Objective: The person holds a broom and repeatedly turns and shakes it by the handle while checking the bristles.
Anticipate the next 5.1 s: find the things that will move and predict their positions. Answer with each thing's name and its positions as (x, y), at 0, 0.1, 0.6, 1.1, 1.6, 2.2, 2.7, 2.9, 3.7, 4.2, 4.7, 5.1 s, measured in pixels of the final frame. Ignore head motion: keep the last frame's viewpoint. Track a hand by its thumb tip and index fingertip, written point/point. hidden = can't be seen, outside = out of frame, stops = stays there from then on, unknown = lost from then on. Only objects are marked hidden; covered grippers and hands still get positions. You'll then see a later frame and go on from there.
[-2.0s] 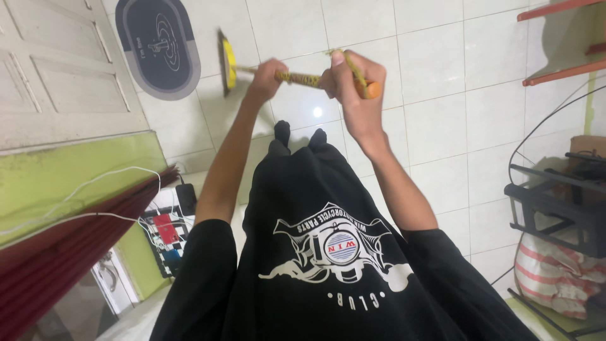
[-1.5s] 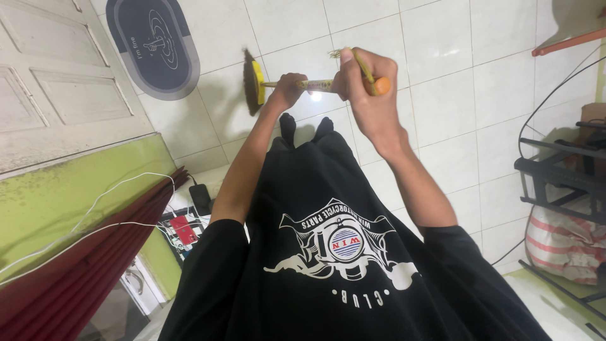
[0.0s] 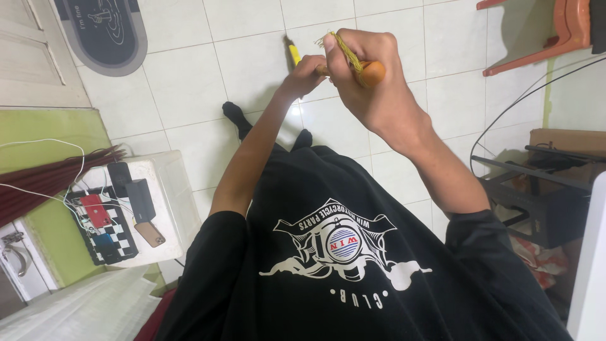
yellow broom with patterned handle: (322, 70) (329, 70) (339, 63) (330, 94) (334, 89) (334, 88) (293, 78) (295, 79) (301, 86) (249, 26) outside outside
left hand: (330, 76)/(333, 74) (336, 70)/(335, 71) (321, 57)/(329, 55) (318, 96)/(321, 98) (329, 89)/(335, 97) (338, 89)/(340, 94) (293, 80)/(299, 87) (296, 82)/(301, 90) (296, 84)/(300, 89) (248, 32)/(251, 37) outside outside
right hand: (329, 42)/(349, 79) (340, 48)/(361, 84) (403, 60)/(401, 105) (375, 71)/(380, 107) (361, 60)/(370, 98) (359, 65)/(366, 110) (313, 60)/(320, 100) (317, 49)/(319, 90) (377, 82)/(370, 118) (346, 6)/(347, 48) outside outside

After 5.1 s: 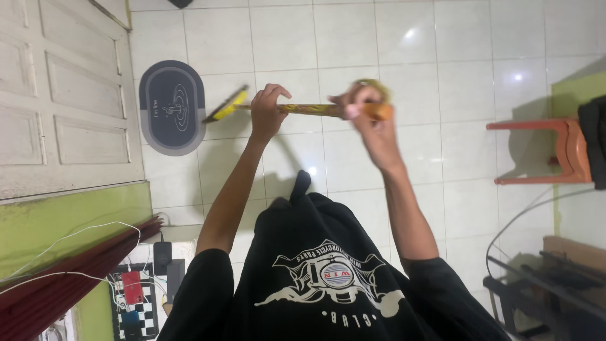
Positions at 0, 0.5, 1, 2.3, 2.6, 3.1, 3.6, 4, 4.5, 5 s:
yellow broom with patterned handle: (295, 109) (198, 36) outside outside outside outside outside outside outside outside
left hand: (286, 109)/(286, 99) (217, 21)/(210, 15) outside outside outside outside outside outside outside outside
right hand: (345, 103)/(354, 115) (259, 58)/(252, 41) (198, 27)/(189, 6) outside outside outside outside outside outside outside

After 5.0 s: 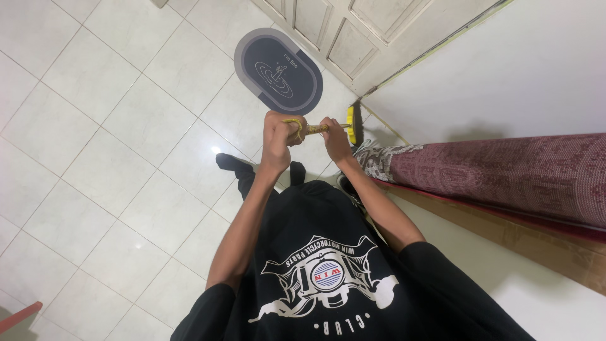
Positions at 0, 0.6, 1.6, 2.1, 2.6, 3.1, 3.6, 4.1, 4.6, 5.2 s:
yellow broom with patterned handle: (316, 129) (302, 131) (296, 131) (293, 138) (279, 162) (259, 193) (232, 224) (240, 228) (277, 197) (248, 209)
left hand: (293, 127)/(292, 143) (277, 129)/(274, 148) (261, 148)/(277, 161) (253, 157)/(268, 171) (236, 186)/(248, 201) (208, 231)/(219, 243) (176, 268)/(188, 276) (177, 288)/(193, 290) (240, 241)/(250, 248) (196, 252)/(205, 263)
right hand: (322, 128)/(323, 126) (304, 130)/(305, 128) (310, 124)/(302, 119) (307, 133)/(302, 128) (296, 153)/(292, 149) (280, 178)/(275, 175) (252, 205)/(250, 200) (265, 200)/(262, 197) (297, 174)/(290, 171) (267, 190)/(265, 185)

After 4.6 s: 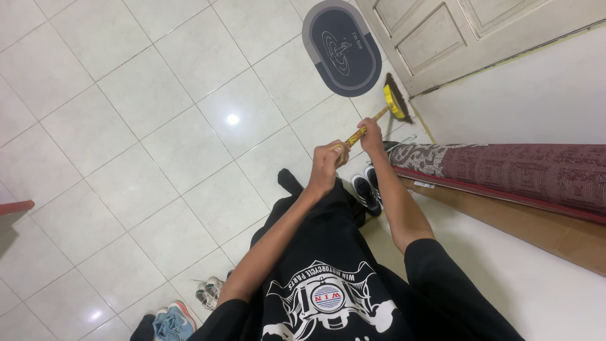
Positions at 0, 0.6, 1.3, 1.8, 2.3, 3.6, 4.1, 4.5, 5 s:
yellow broom with patterned handle: (357, 135) (338, 130) (310, 132) (296, 137) (301, 143) (266, 133) (244, 105) (253, 99) (259, 89)
left hand: (338, 149)/(341, 162) (320, 129)/(316, 149) (287, 126)/(282, 148) (251, 119)/(249, 146) (270, 117)/(276, 140) (224, 75)/(235, 104) (160, 69)/(200, 103) (176, 65)/(211, 96) (192, 45)/(223, 76)
right hand: (364, 130)/(360, 124) (337, 132)/(338, 127) (306, 135)/(309, 131) (303, 138)/(308, 135) (297, 143)/(297, 135) (261, 113)/(270, 118) (242, 113)/(244, 103) (263, 113)/(272, 109) (265, 103)/(268, 103)

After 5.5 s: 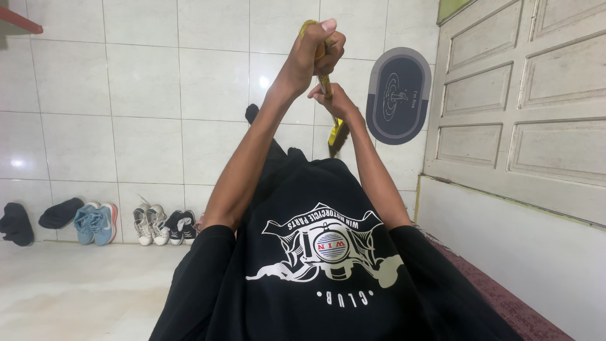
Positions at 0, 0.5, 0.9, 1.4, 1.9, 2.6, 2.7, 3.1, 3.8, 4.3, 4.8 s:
yellow broom with patterned handle: (326, 88) (324, 88) (317, 110) (314, 105) (315, 88) (304, 50) (303, 39) outside outside outside outside
left hand: (329, 27)/(311, 61) (339, 31)/(319, 62) (352, 48)/(337, 70) (335, 64)/(310, 79) (288, 23)/(290, 64) outside/(280, 9) outside outside outside outside outside
right hand: (314, 97)/(312, 100) (311, 92)/(310, 88) (316, 89)/(314, 86) (310, 77)/(311, 71) (318, 100)/(313, 101) (309, 67)/(304, 69) (308, 56)/(305, 57) (302, 24)/(301, 25) outside outside (297, 25)/(297, 35)

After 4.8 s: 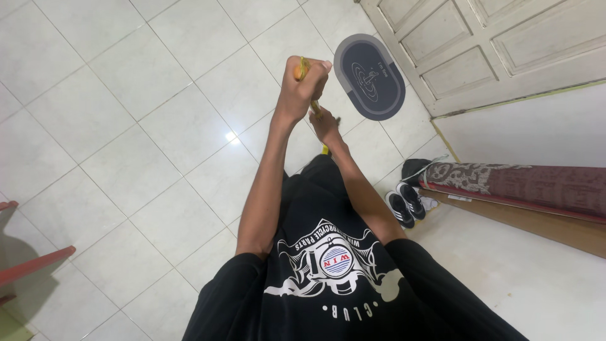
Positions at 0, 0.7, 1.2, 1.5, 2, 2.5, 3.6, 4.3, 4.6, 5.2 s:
yellow broom with patterned handle: (315, 110) (310, 129) (332, 79) (338, 81) (316, 88) (338, 47) (342, 19) (331, 11) outside (304, 12)
left hand: (326, 65)/(307, 93) (348, 77)/(321, 94) (359, 79)/(335, 97) (365, 74)/(340, 91) outside/(340, 20) outside outside outside outside outside
right hand: (311, 113)/(314, 119) (311, 105)/(310, 97) (307, 103)/(306, 90) (318, 92)/(306, 84) (304, 76)/(303, 60) (308, 46)/(300, 40) (326, 45)/(329, 43) (311, 39)/(316, 38) (319, 20)/(319, 17) (296, 35)/(294, 31)

